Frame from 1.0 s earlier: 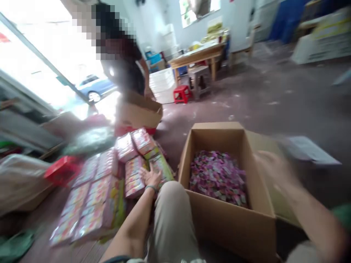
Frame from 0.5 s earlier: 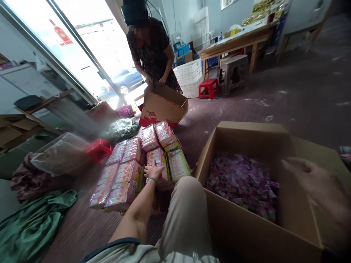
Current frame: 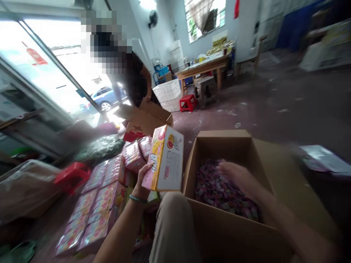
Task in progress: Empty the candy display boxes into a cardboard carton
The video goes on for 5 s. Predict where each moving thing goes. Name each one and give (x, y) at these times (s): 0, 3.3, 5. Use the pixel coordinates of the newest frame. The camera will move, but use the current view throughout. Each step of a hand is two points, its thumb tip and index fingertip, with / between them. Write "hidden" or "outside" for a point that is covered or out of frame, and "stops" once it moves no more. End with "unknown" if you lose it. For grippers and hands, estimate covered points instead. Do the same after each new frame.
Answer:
pink and orange candy display box: hidden (239, 156) (214, 132)

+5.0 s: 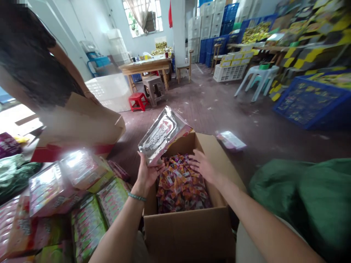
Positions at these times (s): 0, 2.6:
pink and orange candy display box: (163, 135) (235, 151)
green candy display box: (115, 199) (179, 175)
left hand: (139, 153)/(159, 156) (177, 171)/(177, 160)

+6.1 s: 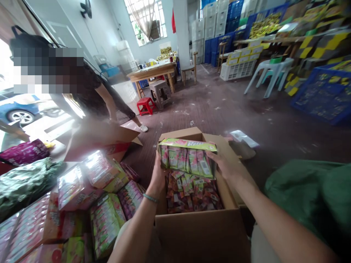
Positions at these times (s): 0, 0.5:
green candy display box: (188, 158) (180, 156)
right hand: (210, 146)/(208, 139) (201, 149)/(201, 141)

